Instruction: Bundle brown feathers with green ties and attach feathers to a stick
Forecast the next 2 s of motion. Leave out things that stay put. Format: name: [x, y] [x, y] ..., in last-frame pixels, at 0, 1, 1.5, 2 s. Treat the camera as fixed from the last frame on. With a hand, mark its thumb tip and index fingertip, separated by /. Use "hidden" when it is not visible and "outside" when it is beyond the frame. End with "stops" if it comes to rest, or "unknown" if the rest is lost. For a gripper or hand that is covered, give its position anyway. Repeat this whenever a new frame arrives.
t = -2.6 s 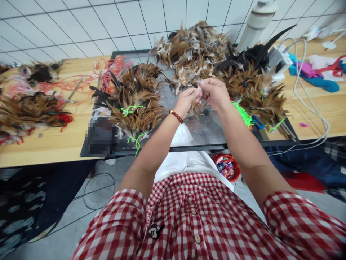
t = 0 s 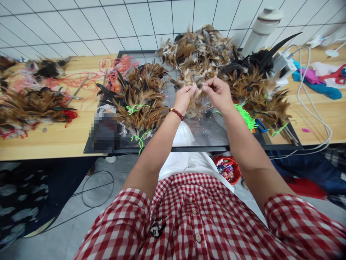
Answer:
small bunch of brown feathers: [196, 97] [190, 92] [192, 97] [192, 95]
left hand: [200, 83]/[198, 91] [190, 77]/[191, 86] [193, 80]/[196, 85] [192, 79]/[195, 83]
right hand: [198, 85]/[204, 90] [200, 95]/[200, 96] [206, 83]/[204, 83] [201, 87]/[200, 82]

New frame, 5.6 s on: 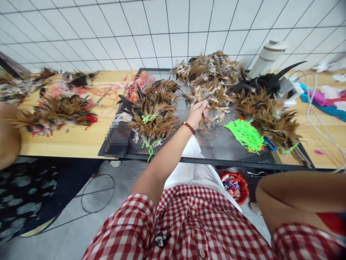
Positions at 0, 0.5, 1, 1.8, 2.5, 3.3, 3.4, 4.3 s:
small bunch of brown feathers: [205, 113] [207, 115] [209, 113] [196, 109] [205, 111] [202, 105] [201, 104] [207, 112]
left hand: [208, 100]/[207, 107] [214, 100]/[210, 110] [214, 101]/[211, 109] [199, 95]/[199, 103] [208, 103]/[208, 106] [205, 99]/[206, 103] [204, 99]/[205, 104] [211, 103]/[211, 105]

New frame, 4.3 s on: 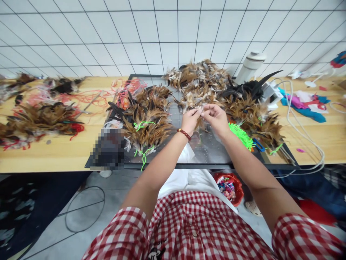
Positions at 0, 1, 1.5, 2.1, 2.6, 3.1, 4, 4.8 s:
small bunch of brown feathers: [200, 117] [205, 122] [204, 116] [199, 118] [195, 114] [199, 117] [182, 108] [200, 116]
single brown feather: hidden [223, 107] [263, 142] hidden hidden hidden hidden hidden
left hand: [203, 109]/[203, 111] [210, 116]/[208, 120] [208, 111]/[205, 115] [208, 107]/[204, 115] [195, 103]/[195, 106] [203, 108]/[202, 109] [182, 101]/[183, 101] [205, 108]/[202, 111]
right hand: [199, 113]/[204, 109] [226, 96]/[226, 102] [263, 132]/[263, 131] [198, 105]/[202, 108] [209, 112]/[208, 113] [199, 112]/[203, 115] [201, 118]/[200, 117] [200, 108]/[207, 108]

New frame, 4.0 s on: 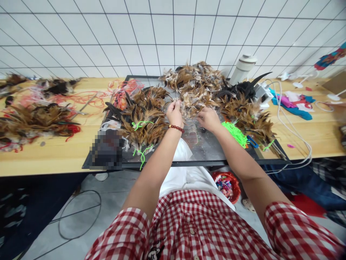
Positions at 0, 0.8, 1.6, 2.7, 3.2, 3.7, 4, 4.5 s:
small bunch of brown feathers: [180, 108] [197, 116] [184, 109] [186, 110] [192, 116] [193, 116] [196, 116] [199, 118]
left hand: [179, 101]/[180, 102] [202, 108]/[199, 110] [184, 102]/[185, 106] [185, 105]/[187, 107] [194, 109]/[194, 110] [194, 109]/[195, 111] [199, 111]/[198, 114] [204, 113]/[202, 117]
right hand: [198, 118]/[196, 117] [197, 108]/[204, 108] [214, 119]/[209, 119] [196, 120]/[197, 122] [199, 113]/[199, 115] [195, 114]/[198, 113] [200, 109]/[201, 111] [203, 107]/[203, 108]

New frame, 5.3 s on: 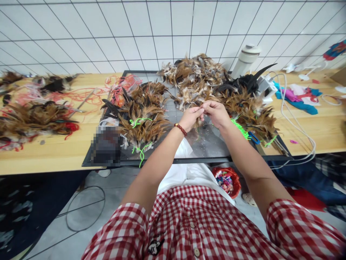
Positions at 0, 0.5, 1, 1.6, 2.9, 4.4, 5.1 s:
small bunch of brown feathers: [200, 117] [188, 105] [192, 110] [196, 112] [197, 116] [176, 106] [188, 108]
left hand: [207, 108]/[203, 115] [189, 95]/[189, 103] [193, 101]/[194, 105] [198, 105]/[199, 110] [202, 102]/[201, 106] [171, 99]/[175, 100] [189, 98]/[189, 102]
right hand: [203, 105]/[203, 108] [208, 126]/[206, 125] [203, 111]/[202, 111] [200, 111]/[199, 108] [195, 106]/[202, 111] [184, 104]/[181, 105] [187, 103]/[197, 100]

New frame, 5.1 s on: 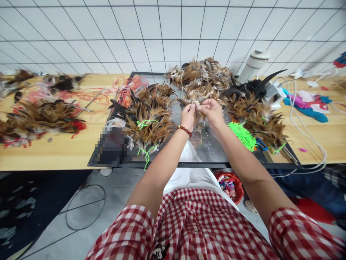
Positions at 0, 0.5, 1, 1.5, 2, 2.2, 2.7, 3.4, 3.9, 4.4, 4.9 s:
small bunch of brown feathers: [195, 110] [196, 112] [200, 115] [200, 116] [187, 115] [191, 116] [197, 112] [199, 114] [201, 111] [189, 104] [184, 106]
right hand: [195, 106]/[204, 103] [195, 110]/[202, 106] [207, 102]/[209, 108] [224, 102]/[224, 111] [249, 193]/[257, 203] [245, 202]/[246, 199] [197, 118]/[190, 104] [199, 109]/[202, 114] [203, 100]/[205, 108] [227, 124]/[225, 125] [232, 135]/[230, 139]

